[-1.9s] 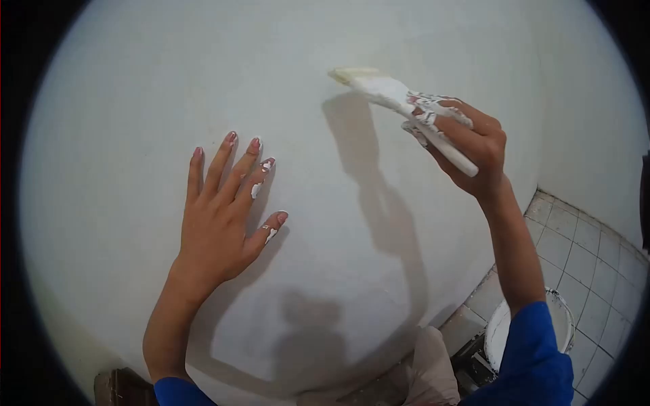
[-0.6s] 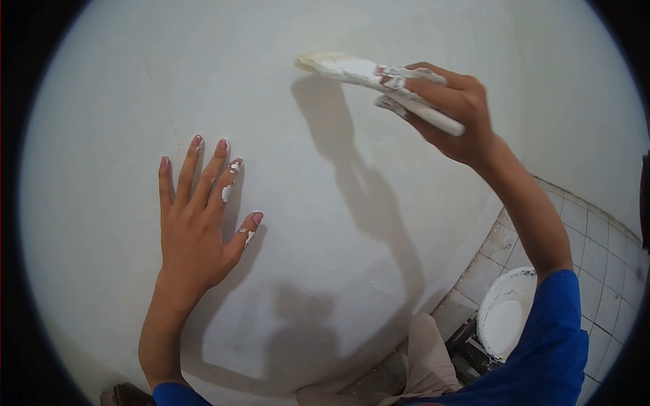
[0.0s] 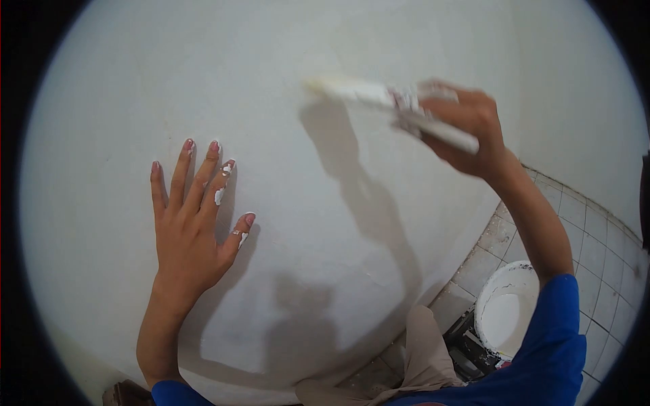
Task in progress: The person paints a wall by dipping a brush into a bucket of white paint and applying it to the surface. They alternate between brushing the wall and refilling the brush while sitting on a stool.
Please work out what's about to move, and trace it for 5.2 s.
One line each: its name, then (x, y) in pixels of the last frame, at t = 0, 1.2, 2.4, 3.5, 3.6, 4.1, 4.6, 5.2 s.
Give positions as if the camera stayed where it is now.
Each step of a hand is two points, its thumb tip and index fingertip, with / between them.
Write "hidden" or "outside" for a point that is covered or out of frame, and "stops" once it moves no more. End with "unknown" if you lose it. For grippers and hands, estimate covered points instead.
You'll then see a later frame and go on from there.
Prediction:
white paintbrush: (380, 97) (523, 314) (536, 294) (307, 177) (315, 184) (349, 212) (347, 217) (313, 131)
left hand: (238, 213)/(227, 166) (484, 341)/(486, 329) (448, 339)/(455, 321) (207, 234)/(182, 192) unknown
right hand: (412, 127)/(402, 118) (524, 319)/(528, 312) (548, 303)/(543, 299) (343, 220)/(334, 210) (352, 225)/(343, 214) (386, 246)/(374, 237) (386, 244)/(375, 235) (360, 167)/(341, 157)

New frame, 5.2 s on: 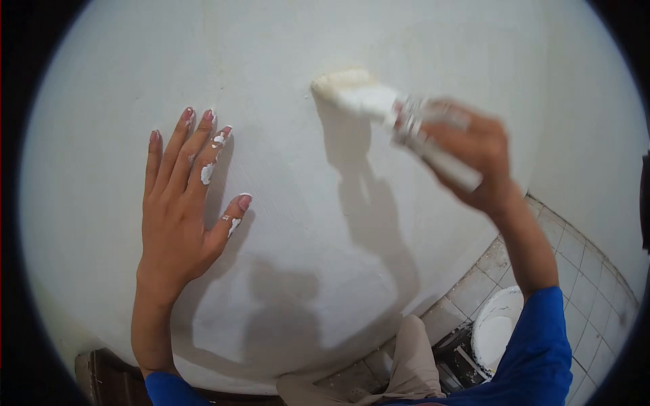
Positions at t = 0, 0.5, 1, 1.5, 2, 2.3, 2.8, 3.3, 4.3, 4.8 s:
white paintbrush: (382, 104) (369, 172) (361, 245) (326, 201) (319, 73) (364, 226) (397, 222) (373, 143) (375, 175) (360, 278)
left hand: (235, 194)/(223, 136) (236, 194)/(222, 137) (222, 203)/(206, 141) (218, 206)/(201, 144) unknown
right hand: (420, 152)/(408, 136) (401, 191)/(393, 176) (393, 261)/(384, 253) (362, 254)/(343, 243) (359, 134)/(342, 108) (397, 249)/(375, 240) (434, 243)/(412, 236) (416, 184)/(396, 177) (417, 199)/(399, 185) (393, 300)/(378, 291)

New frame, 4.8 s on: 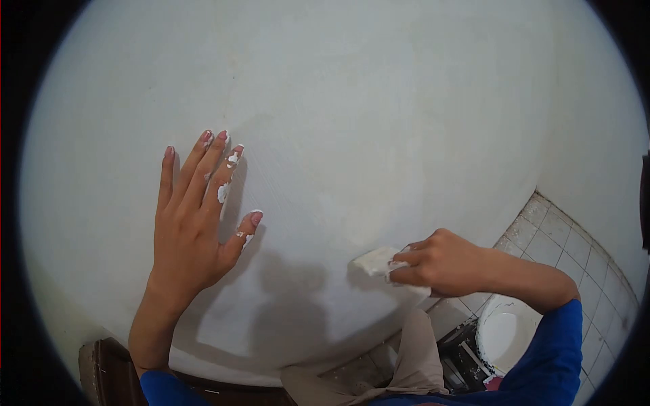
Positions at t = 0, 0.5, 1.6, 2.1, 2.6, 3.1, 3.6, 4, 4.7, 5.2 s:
white paintbrush: (388, 265) (406, 257) (497, 334) (505, 332) (532, 284) (425, 252) (452, 193) (446, 242) (437, 231) (426, 269)
left hand: (249, 211)/(236, 156) (324, 301)/(309, 260) (474, 359)/(478, 342) (470, 358)/(475, 343) (437, 314)/(435, 302) (376, 298)/(378, 290) (379, 300)/(381, 293) (390, 299)/(391, 293) (380, 297)/(381, 292) (376, 296)/(378, 291)
right hand: (418, 286)/(405, 277) (428, 278)/(421, 269) (496, 338)/(502, 332) (507, 333)/(510, 331) (546, 295)/(542, 289) (443, 261)/(441, 258) (468, 209)/(467, 204) (459, 249)/(457, 246) (453, 237)/(452, 234) (438, 270)/(435, 268)

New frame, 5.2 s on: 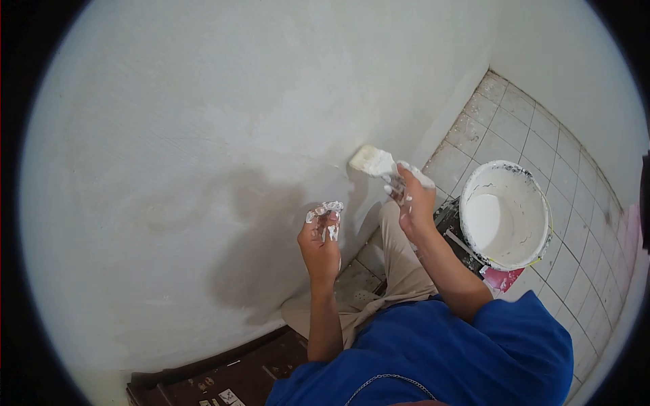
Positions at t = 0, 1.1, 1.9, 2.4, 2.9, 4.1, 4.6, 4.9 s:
white paintbrush: (385, 165) (359, 176) (455, 174) (493, 213) (497, 216) (339, 149) (335, 147) (329, 165)
left hand: (334, 214)/(334, 207) (330, 221)/(328, 214) (344, 220)/(342, 211) (470, 256)/(468, 236) (468, 259)/(469, 242) (304, 251)/(299, 236) (309, 245)/(307, 233) (304, 245)/(300, 233)
right hand: (399, 164)/(395, 161) (373, 186)/(375, 178) (476, 178)/(473, 173) (495, 215)/(496, 213) (497, 221)/(500, 213) (369, 167)/(368, 154) (360, 157)/(360, 145) (349, 180)/(350, 170)

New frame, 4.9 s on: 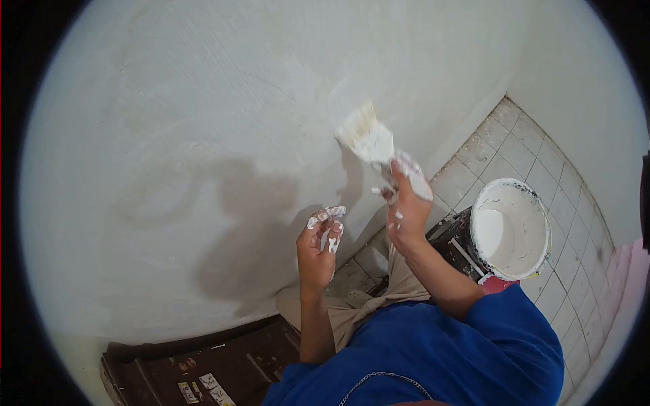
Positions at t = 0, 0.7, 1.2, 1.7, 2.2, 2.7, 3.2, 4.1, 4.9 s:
white paintbrush: (378, 148) (365, 173) (338, 103) (351, 140) (360, 207) (347, 191) (373, 102) (416, 180) (411, 147)
left hand: (338, 226)/(335, 213) (333, 230)/(329, 218) (331, 231)/(329, 219) (329, 233)/(327, 220) (317, 235)/(313, 223) (316, 235)/(313, 222) (325, 240)/(324, 227) (345, 223)/(343, 212) (341, 222)/(340, 214)
right hand: (397, 166)/(396, 158) (384, 188)/(383, 180) (373, 134)/(373, 118) (384, 154)/(376, 144) (370, 210)/(368, 206) (363, 203)/(361, 194) (406, 119)/(400, 109) (421, 178)/(422, 177) (432, 149)/(427, 146)

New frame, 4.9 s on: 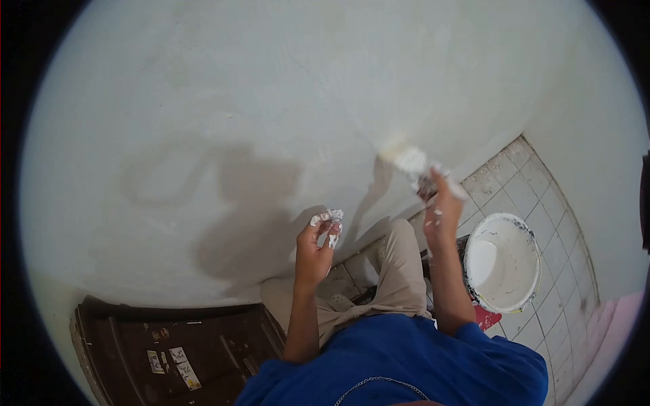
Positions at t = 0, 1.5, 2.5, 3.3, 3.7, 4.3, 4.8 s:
white paintbrush: (416, 165) (412, 139) (502, 251) (504, 285) (515, 235) outside (139, 6)
left hand: (335, 226)/(336, 217) (317, 238)/(321, 216) (473, 281)/(476, 260) (478, 290)/(486, 271) (444, 256)/(450, 238) (216, 265)/(205, 248) (199, 254)/(192, 240)
right hand: (437, 171)/(432, 168) (446, 165)/(432, 150) (502, 253)/(506, 247) (506, 290)/(513, 280) (531, 239)/(527, 233) (297, 25)/outside (211, 68)/(159, 34)

